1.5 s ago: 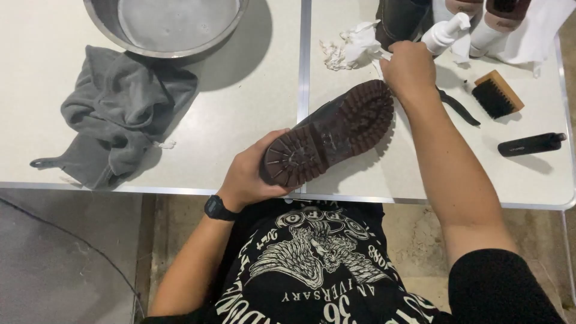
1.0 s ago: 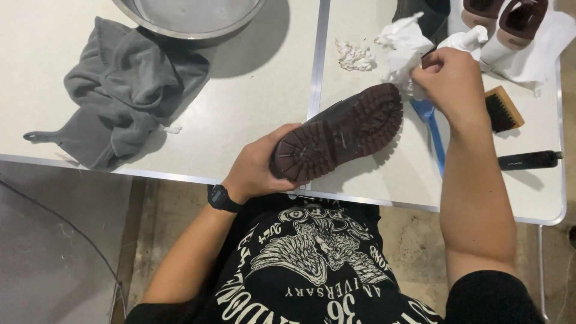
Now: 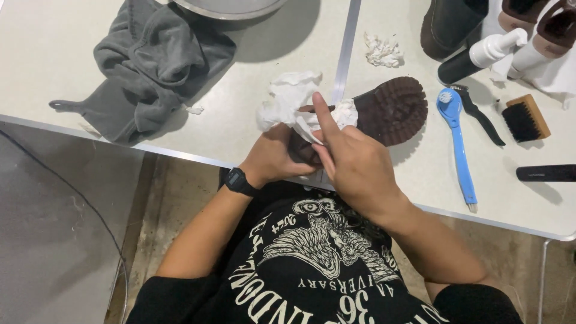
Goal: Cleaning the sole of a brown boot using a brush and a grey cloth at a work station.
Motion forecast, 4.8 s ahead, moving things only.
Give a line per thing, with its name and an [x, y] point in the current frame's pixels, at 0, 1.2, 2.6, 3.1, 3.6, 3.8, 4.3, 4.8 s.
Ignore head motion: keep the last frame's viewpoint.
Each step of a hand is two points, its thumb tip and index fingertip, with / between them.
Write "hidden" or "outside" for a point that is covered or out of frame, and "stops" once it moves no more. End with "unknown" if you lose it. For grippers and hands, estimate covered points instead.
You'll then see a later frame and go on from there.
large crumpled white tissue: [300, 106] [291, 133] [300, 121] [304, 123] [304, 124] [302, 126] [333, 111] [332, 106]
left hand: [338, 169]/[315, 121] [324, 166]/[327, 151] [331, 171]/[322, 132] [330, 175]/[315, 138] [328, 175]/[318, 141] [325, 173]/[315, 142] [328, 172]/[322, 113] [328, 171]/[320, 112]
right hand: [319, 142]/[317, 101] [321, 154]/[311, 105] [330, 150]/[323, 147] [328, 156]/[327, 157] [330, 154]/[332, 155] [327, 158]/[330, 161] [344, 145]/[341, 143] [352, 139]/[349, 138]

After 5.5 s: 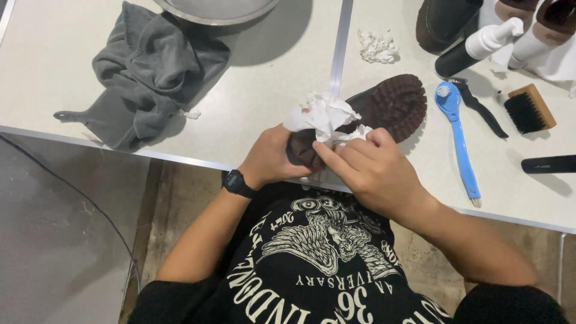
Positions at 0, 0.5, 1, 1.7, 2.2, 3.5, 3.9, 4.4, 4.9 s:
large crumpled white tissue: [324, 117] [320, 116] [313, 113] [380, 92] [333, 98] [318, 98] [324, 92] [334, 98] [336, 98]
left hand: [323, 168]/[311, 127] [320, 165]/[307, 136] [327, 165]/[307, 140] [323, 169]/[318, 104] [323, 171]/[317, 109] [319, 171]/[312, 113] [323, 172]/[319, 110] [319, 174]/[318, 125] [321, 175]/[319, 129]
right hand: [338, 156]/[319, 145] [334, 152]/[315, 136] [330, 155]/[324, 139] [379, 124]/[377, 111] [332, 130]/[330, 124] [309, 125]/[305, 119] [338, 96]/[337, 88] [338, 117]/[337, 111] [338, 117]/[340, 115]

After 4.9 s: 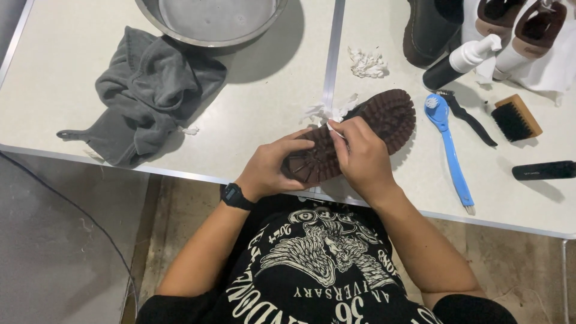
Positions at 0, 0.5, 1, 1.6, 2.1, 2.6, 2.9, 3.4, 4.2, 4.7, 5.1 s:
large crumpled white tissue: [328, 112] [334, 112] [334, 115] [326, 114] [306, 125] [303, 126] [297, 130] [300, 127] [304, 128] [302, 129] [307, 123]
left hand: [316, 187]/[313, 142] [319, 185]/[309, 127] [318, 185]/[309, 126] [316, 185]/[310, 128] [317, 188]/[305, 135] [315, 188]/[301, 140] [316, 187]/[295, 148] [315, 187]/[293, 150] [314, 181]/[288, 152] [320, 182]/[297, 147] [315, 182]/[293, 146]
right hand: [331, 131]/[333, 129] [330, 132]/[331, 128] [331, 142]/[329, 136] [334, 140]/[328, 129] [309, 142]/[306, 137] [307, 150]/[300, 148] [307, 156]/[300, 153] [297, 159]/[296, 159] [302, 171]/[294, 162] [297, 166]/[294, 162] [302, 163]/[298, 156]

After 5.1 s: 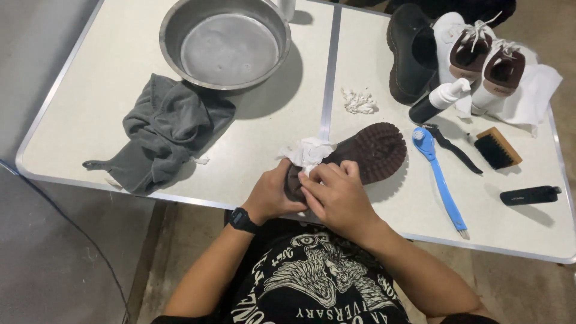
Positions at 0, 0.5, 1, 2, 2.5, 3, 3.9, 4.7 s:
large crumpled white tissue: [306, 153] [304, 157] [306, 153] [296, 159] [287, 157] [287, 157] [291, 153] [297, 164]
left hand: [315, 207]/[294, 174] [314, 207]/[299, 165] [314, 209]/[297, 169] [320, 208]/[295, 188] [321, 207]/[296, 185] [317, 208]/[295, 189] [318, 208]/[298, 173] [316, 205]/[295, 183]
right hand: [302, 189]/[299, 182] [306, 180]/[302, 171] [297, 176]/[298, 176] [301, 187]/[295, 184] [304, 180]/[295, 174] [300, 186]/[291, 176] [308, 178]/[298, 167] [323, 201]/[311, 188]

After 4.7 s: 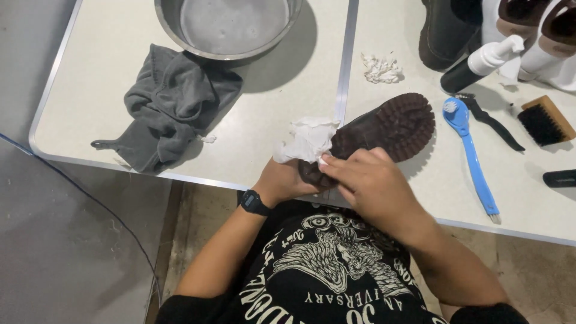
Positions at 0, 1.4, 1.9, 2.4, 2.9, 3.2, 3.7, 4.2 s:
boot with brown lug sole: [366, 140] [366, 134] [366, 133] [367, 136] [366, 138] [365, 135] [362, 134] [351, 134]
large crumpled white tissue: [309, 140] [306, 127] [317, 124] [336, 110] [357, 114] [356, 114] [378, 109] [336, 91]
left hand: [331, 184]/[308, 160] [328, 181]/[307, 156] [319, 180]/[311, 159] [331, 182]/[320, 131] [330, 182]/[323, 131] [329, 177]/[318, 128] [326, 172]/[307, 125] [312, 151]/[299, 123]
right hand: [338, 180]/[324, 167] [332, 156]/[313, 153] [318, 165]/[298, 152] [347, 145]/[334, 120] [363, 138]/[370, 103] [366, 162]/[359, 131] [412, 121]/[451, 80] [361, 100]/[368, 47]

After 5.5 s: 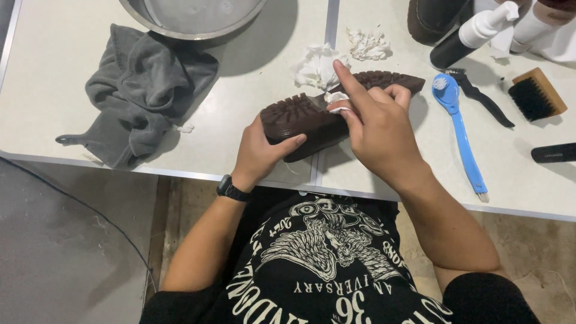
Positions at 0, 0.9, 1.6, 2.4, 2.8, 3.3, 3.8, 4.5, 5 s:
boot with brown lug sole: [337, 113] [337, 115] [346, 122] [354, 131] [354, 130] [355, 128] [355, 128] [356, 128] [339, 120]
small scrap of white tissue: [337, 102] [333, 94] [337, 101] [345, 125] [355, 117] [353, 117] [352, 116] [361, 124] [411, 135]
left hand: [304, 137]/[287, 111] [300, 134]/[287, 109] [313, 163]/[292, 115] [320, 177]/[310, 122] [321, 177]/[310, 121] [320, 173]/[309, 119] [319, 172]/[310, 119] [322, 173]/[312, 118] [309, 168]/[292, 115]
right hand: [348, 107]/[337, 67] [341, 92]/[332, 47] [338, 100]/[334, 51] [349, 155]/[335, 133] [348, 159]/[342, 120] [353, 156]/[343, 121] [357, 170]/[340, 119] [372, 176]/[352, 127] [424, 155]/[406, 143]

